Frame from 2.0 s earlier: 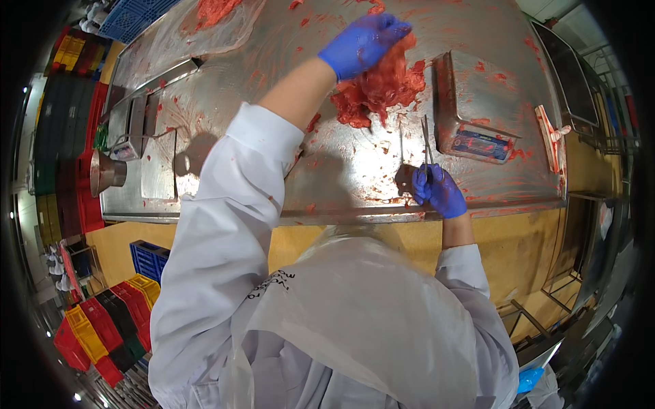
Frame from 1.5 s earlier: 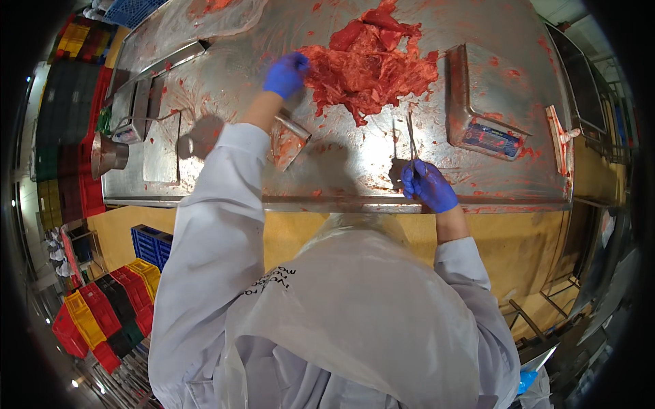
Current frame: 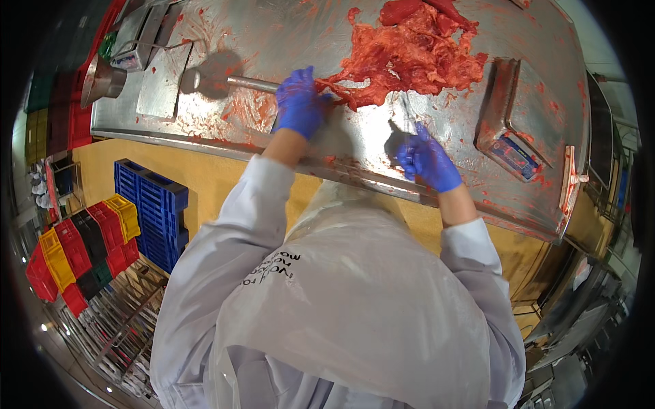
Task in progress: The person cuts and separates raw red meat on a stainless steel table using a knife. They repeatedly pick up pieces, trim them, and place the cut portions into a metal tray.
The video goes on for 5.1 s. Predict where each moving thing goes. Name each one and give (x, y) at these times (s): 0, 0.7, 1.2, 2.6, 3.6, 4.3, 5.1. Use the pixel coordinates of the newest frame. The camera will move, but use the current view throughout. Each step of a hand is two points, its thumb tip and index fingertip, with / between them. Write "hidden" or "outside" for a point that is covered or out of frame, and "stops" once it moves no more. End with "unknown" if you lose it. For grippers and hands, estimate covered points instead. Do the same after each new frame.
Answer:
metal scissors: (411, 128) (385, 99) (421, 129) (356, 128) (329, 123) (404, 122) (326, 105)
thin meat trimming: (327, 90) (278, 4) hidden hidden hidden hidden outside
left hand: (322, 90)/(311, 70) outside (353, 115)/(360, 109) (334, 123)/(334, 116) (315, 127)/(313, 119) (300, 121)/(297, 107) (306, 114)/(309, 107)
right hand: (421, 121)/(399, 139) (395, 96)/(390, 123) (426, 135)/(408, 145) (361, 136)/(372, 151) (340, 132)/(348, 149) (408, 124)/(393, 136) (329, 111)/(333, 121)

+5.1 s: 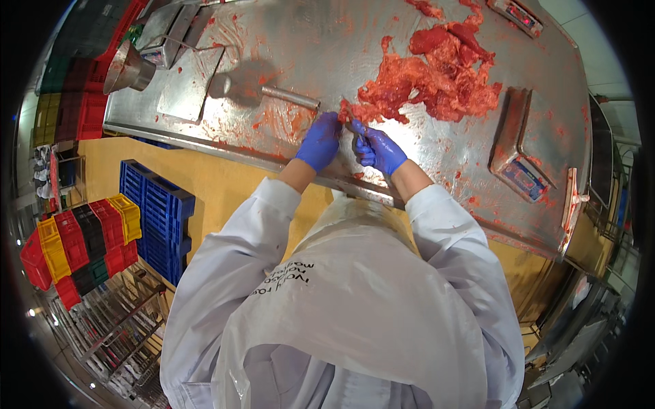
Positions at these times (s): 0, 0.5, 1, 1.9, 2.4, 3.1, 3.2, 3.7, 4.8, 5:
metal scissors: (353, 123) (412, 148) (442, 152) (394, 141) (444, 133) (442, 144) (446, 149) (400, 149) (401, 155) (425, 143)
left hand: (334, 129)/(337, 123) outside (417, 15)/(419, 14) (364, 122)/(363, 114) (340, 115)/(340, 105) (373, 141)/(372, 129) (352, 157)/(349, 144) (335, 142)/(335, 138) (366, 128)/(366, 121) (376, 129)/(380, 122)
right hand: (356, 128)/(360, 138) (420, 159)/(401, 163) (450, 167)/(440, 181) (401, 141)/(400, 168) (453, 133)/(440, 154) (452, 151)/(434, 173) (455, 155)/(438, 177) (407, 154)/(411, 179) (408, 159)/(409, 178) (433, 150)/(433, 174)

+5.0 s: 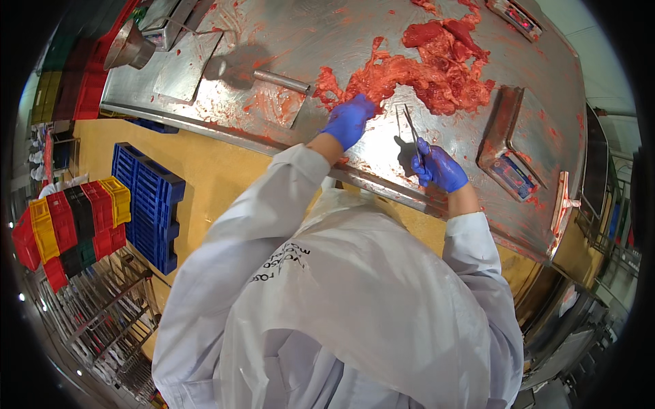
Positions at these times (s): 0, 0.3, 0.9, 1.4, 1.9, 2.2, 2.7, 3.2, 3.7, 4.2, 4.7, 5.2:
metal scissors: (413, 132) (413, 137) (427, 126) (410, 130) (344, 117) (341, 110) (356, 131) (343, 108) (338, 98) (356, 93) (347, 86) (379, 97)
left hand: (367, 117)/(372, 110) (340, 126)/(340, 119) (396, 49)/(385, 41) (320, 80)/(312, 73) (339, 88)/(333, 89) (337, 87)/(332, 88) (338, 95)/(341, 90) (325, 82)/(332, 81) (324, 83)/(332, 78) (318, 70)/(320, 62) (337, 79)/(342, 77) (317, 49)/(321, 43)
right hand: (421, 140)/(420, 164) (419, 144)/(418, 169) (436, 132)/(425, 153) (420, 139)/(409, 159) (355, 114)/(346, 143) (343, 112)/(341, 130) (373, 130)/(349, 162) (353, 112)/(342, 131) (359, 89)/(329, 107) (370, 90)/(330, 108) (362, 85)/(336, 103) (394, 87)/(372, 107)

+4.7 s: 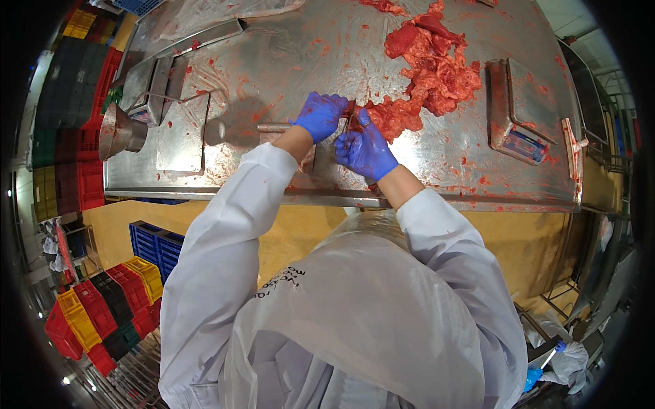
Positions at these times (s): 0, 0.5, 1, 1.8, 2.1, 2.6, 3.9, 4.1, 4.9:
metal scissors: (352, 117) (386, 118) (402, 137) (423, 134) (442, 142) (475, 140) (391, 133) (396, 128) (369, 127)
left hand: (337, 111)/(341, 108) (307, 87)/(308, 80) (370, 107)/(375, 96) (373, 105)/(370, 89) (345, 117)/(342, 105) (375, 11)/outside (349, 105)/(349, 96) (366, 110)/(368, 100) (332, 98)/(326, 91)
right hand: (365, 111)/(347, 137) (396, 103)/(383, 130) (417, 128)/(396, 158) (438, 136)/(416, 160) (456, 149)/(437, 165) (483, 152)/(467, 163) (405, 133)/(394, 159) (407, 130)/(396, 158) (378, 129)/(377, 151)

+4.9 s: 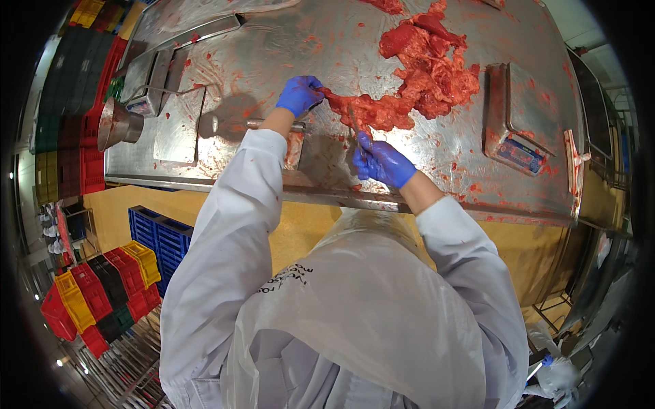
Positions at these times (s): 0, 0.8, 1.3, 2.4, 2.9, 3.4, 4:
metal scissors: (355, 128) (331, 120) (324, 94) (426, 118) (433, 111) (433, 114) (446, 117)
fatty piece of raw meat: hidden hidden hidden (366, 107) (348, 102) (343, 98) (328, 72)
left hand: (324, 96)/(319, 89) (315, 81)/(310, 78) (308, 79)/(303, 75) (358, 86)/(356, 78) (401, 90)/(402, 80) (303, 61)/(292, 48) (303, 54)/(299, 48)
right hand: (363, 129)/(362, 152) (344, 111)/(335, 147) (326, 85)/(326, 102) (441, 127)/(417, 141) (446, 115)/(432, 132) (446, 118)/(430, 141) (456, 125)/(439, 140)

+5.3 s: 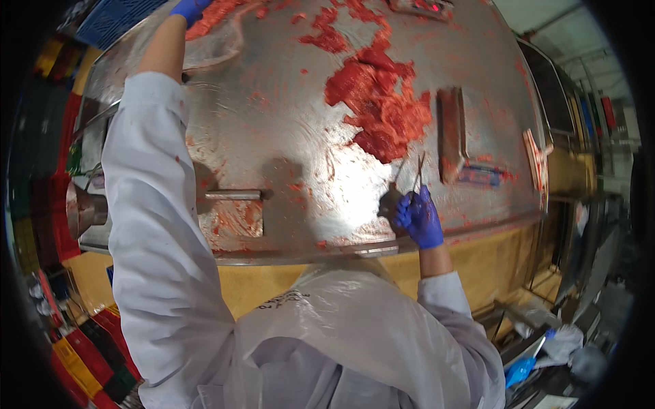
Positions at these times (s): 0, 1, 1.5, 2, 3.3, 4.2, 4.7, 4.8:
metal scissors: (419, 178) (448, 192) (440, 176) (434, 178) (407, 167) (408, 177) (409, 187) (406, 188)
large slab of raw meat: (381, 102) (375, 100) (390, 107) (407, 114) (378, 99) stops
fatty piece of raw meat: (210, 18) (197, 22) stops
curved strip of red meat: hidden (257, 137) (334, 179) (332, 187) stops
left hand: outside (235, 142)/(238, 133) (324, 179)/(313, 167) (370, 83)/(389, 87) (221, 46)/(213, 36) (321, 162)/(320, 153) (260, 149)/(264, 139) (264, 148)/(268, 138)
right hand: (426, 186)/(410, 199) (454, 199)/(439, 211) (447, 187)/(433, 200) (440, 189)/(426, 205) (414, 178)/(401, 192) (408, 182)/(397, 199) (409, 193)/(397, 211) (406, 194)/(394, 211)

